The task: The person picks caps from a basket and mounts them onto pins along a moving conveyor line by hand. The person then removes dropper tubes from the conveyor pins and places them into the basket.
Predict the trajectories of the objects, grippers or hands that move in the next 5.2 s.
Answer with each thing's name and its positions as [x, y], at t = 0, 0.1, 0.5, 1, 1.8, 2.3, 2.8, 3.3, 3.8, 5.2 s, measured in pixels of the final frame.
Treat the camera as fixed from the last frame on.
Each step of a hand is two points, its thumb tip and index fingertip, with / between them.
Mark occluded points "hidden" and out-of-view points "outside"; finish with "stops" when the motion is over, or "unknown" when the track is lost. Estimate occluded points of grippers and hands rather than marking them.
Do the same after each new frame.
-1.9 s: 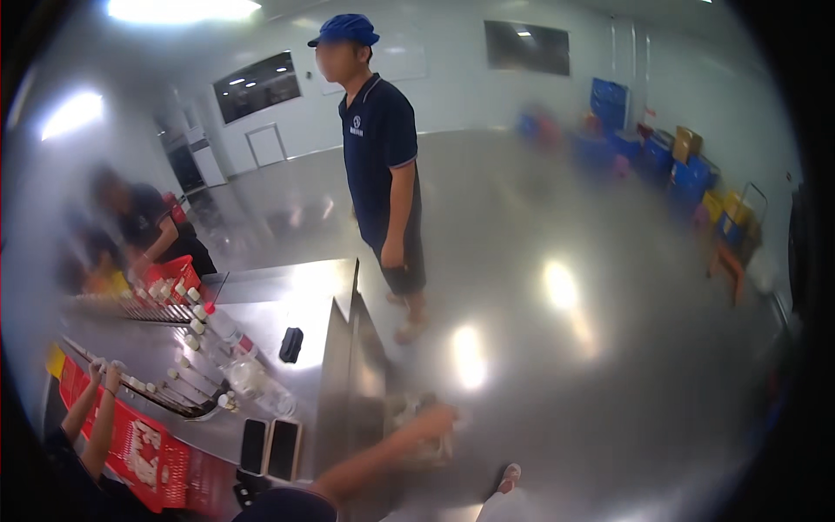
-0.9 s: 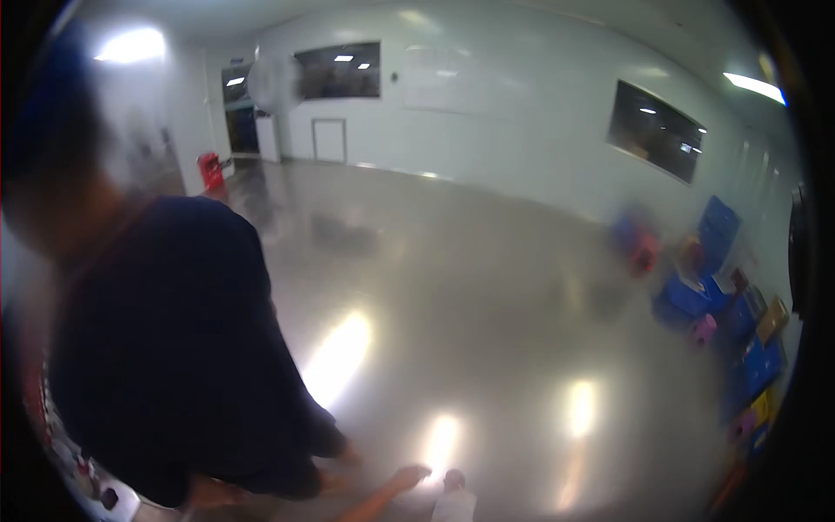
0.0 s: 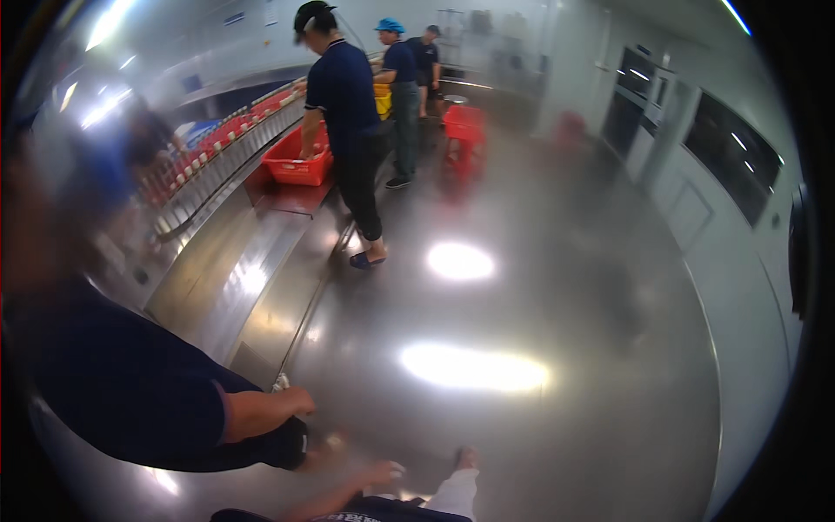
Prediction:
white plastic cap: hidden hidden hidden hidden hidden [281, 182] [266, 188] [171, 187] [221, 175] hidden
white plastic cap: hidden hidden hidden hidden hidden [303, 181] [299, 188] [276, 203] [259, 153] [267, 117]
left hand: [394, 477]/[400, 473] [372, 472]/[378, 467] [353, 418]/[353, 414] [291, 201]/[287, 198] [296, 188]/[290, 188] [274, 181]/[277, 181] [260, 187]/[263, 185] [174, 185]/[170, 182] [227, 173]/[221, 171] [252, 119]/[251, 119]
right hand: [473, 503]/[471, 502] [485, 488]/[482, 488] [537, 338]/[536, 336] [312, 207]/[311, 205] [301, 180]/[305, 174] [304, 174]/[297, 180] [296, 189]/[295, 190] [268, 200]/[266, 208] [259, 150]/[255, 154] [267, 120]/[265, 117]

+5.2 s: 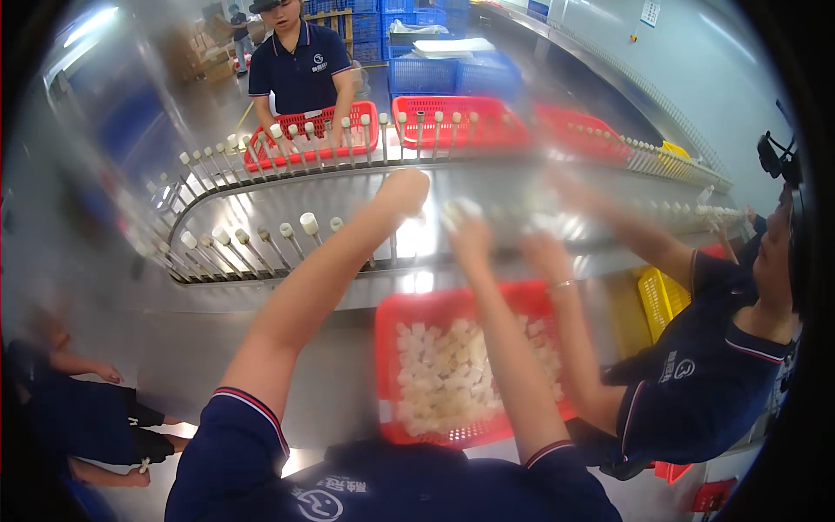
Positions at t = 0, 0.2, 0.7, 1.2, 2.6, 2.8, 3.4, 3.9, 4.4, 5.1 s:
white plastic cap: [454, 213] [473, 217] hidden hidden hidden hidden hidden hidden hidden hidden
white plastic cap: hidden hidden [309, 266] [313, 230] hidden hidden hidden hidden hidden hidden
white plastic cap: hidden hidden hidden hidden hidden hidden [629, 226] [601, 161] hidden hidden
white plastic cap: hidden hidden hidden hidden hidden hidden [611, 279] [616, 222] [579, 154] hidden
left hand: [409, 199]/[414, 193] [453, 201]/[452, 197] [327, 260]/[323, 252] [327, 235]/[311, 219] [551, 309]/[545, 308] [569, 314]/[565, 317] [620, 287]/[617, 283] [623, 226]/[619, 218] [584, 155]/[577, 145] [628, 246]/[626, 245]
right hand: [445, 223]/[456, 206] [471, 224]/[477, 207] [503, 361]/[499, 360] [532, 359]/[527, 357] [591, 179]/[591, 170] [621, 268]/[616, 269] [629, 233]/[627, 221] [604, 167]/[601, 157] [609, 166]/[607, 161] [635, 265]/[633, 261]

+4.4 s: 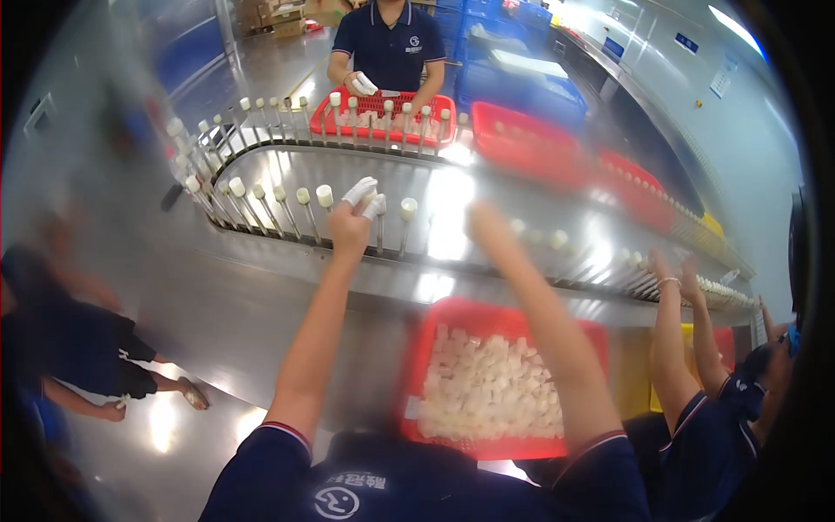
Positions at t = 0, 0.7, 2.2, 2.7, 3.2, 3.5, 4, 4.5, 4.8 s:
white plastic cap: hidden hidden hidden hidden hidden [657, 303] [670, 262] [704, 255] hidden
left hand: [379, 205]/[372, 188] [514, 358]/[515, 355] [589, 240]/[590, 231] [618, 341]/[615, 342] [615, 352]/[613, 352] [662, 310]/[660, 306] [673, 265]/[672, 256] [705, 263]/[704, 253] [700, 262]/[698, 261]
right hand: [466, 230]/[465, 222] [523, 386]/[525, 379] [630, 259]/[630, 249] [654, 316]/[657, 306] [616, 350]/[614, 348] [626, 357]/[626, 354] [694, 283]/[693, 272] [697, 270]/[695, 266] [704, 320]/[705, 315]

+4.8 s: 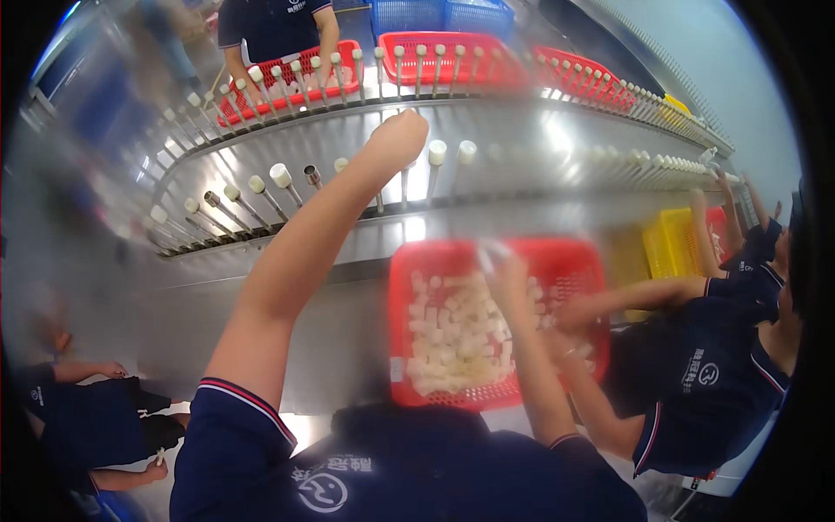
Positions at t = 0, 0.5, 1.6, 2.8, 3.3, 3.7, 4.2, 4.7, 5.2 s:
white plastic cap: hidden hidden [599, 257] [621, 150] hidden hidden hidden hidden hidden
white plastic cap: hidden [478, 260] [495, 162] [563, 162] hidden hidden hidden hidden hidden
white plastic cap: hidden hidden hidden hidden hidden hidden hidden [614, 184] [586, 137]
white plastic cap: hidden hidden hidden hidden hidden hidden hidden [650, 241] [661, 207]
left hand: [404, 146]/[404, 145] [478, 265]/[481, 257] [502, 165]/[497, 144] [571, 169]/[566, 154] [612, 292]/[604, 286] [628, 258]/[623, 253] [668, 249]/[662, 247] [619, 180]/[610, 170] [593, 140]/[586, 131]
right hand: [482, 253]/[484, 243] [482, 289]/[480, 287] [601, 271]/[600, 245] [626, 162]/[620, 146] [610, 148]/[608, 139] [670, 224]/[670, 215] [646, 256]/[640, 246] [645, 239]/[643, 237] [661, 209]/[656, 198]

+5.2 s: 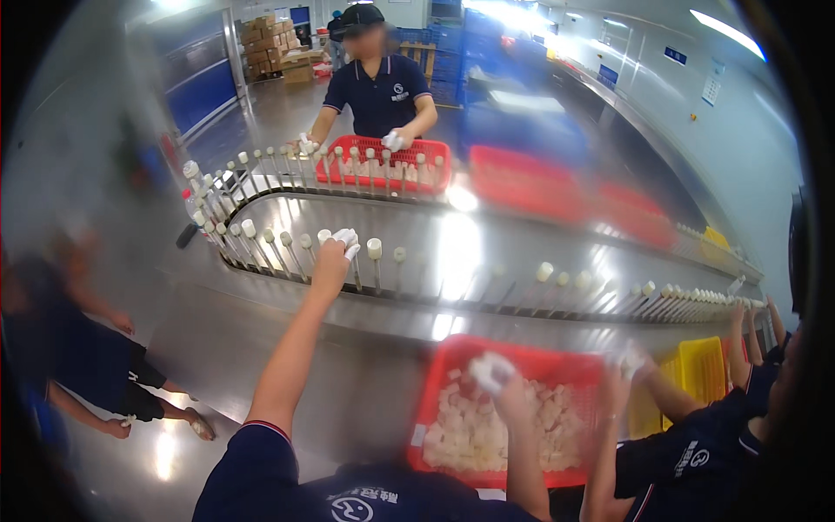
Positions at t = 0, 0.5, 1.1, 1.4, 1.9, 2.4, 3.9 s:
white plastic cap: hidden hidden hidden hidden [273, 291] [307, 236] hidden
left hand: [359, 249]/[353, 236] [389, 339]/[387, 315] [379, 417]/[381, 415] [361, 417]/[367, 410] [276, 302]/[271, 287] [307, 242]/[309, 232] [422, 408]/[436, 389]
right hand: [481, 374]/[489, 355] [428, 258]/[430, 246] [400, 366]/[403, 362] [392, 419]/[399, 410] [386, 422]/[390, 420] [396, 413]/[391, 409] [425, 412]/[428, 406]

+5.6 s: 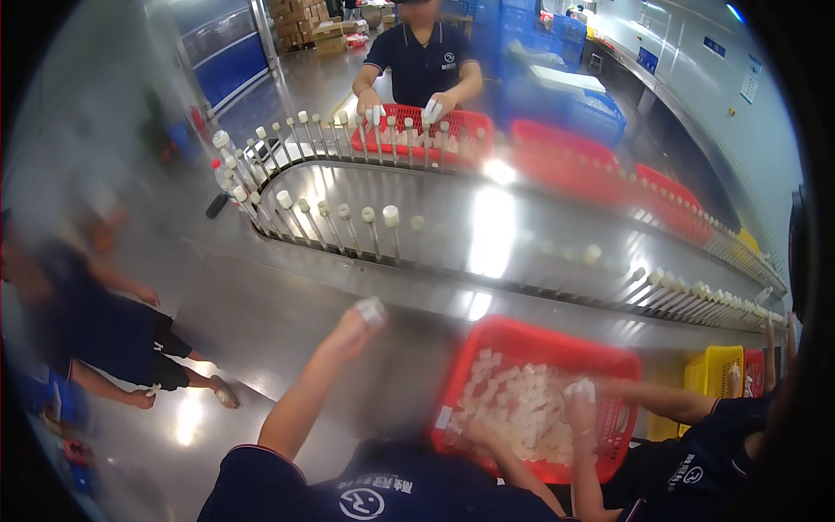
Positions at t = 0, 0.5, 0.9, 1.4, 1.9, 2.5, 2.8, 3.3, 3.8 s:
white plastic cap: [372, 312] [444, 200] hidden hidden hidden hidden hidden hidden hidden
white plastic cap: hidden hidden hidden [581, 380] [521, 246] [540, 222] hidden hidden hidden
white plastic cap: hidden hidden hidden hidden [602, 392] [611, 263] [593, 237] hidden hidden
left hand: [378, 308]/[381, 301] [439, 209]/[447, 197] [530, 236]/[529, 236] [583, 389]/[585, 372] [529, 247]/[522, 237] [544, 247]/[537, 228] [594, 355]/[598, 344] [593, 394]/[589, 392] [628, 379]/[625, 376]
right hand: [452, 428]/[453, 429] [499, 431]/[493, 425] [557, 398]/[557, 391] [571, 394]/[565, 388] [600, 391]/[598, 387] [598, 263]/[601, 258] [591, 239]/[593, 231] [644, 342]/[637, 342] [639, 365]/[633, 368]

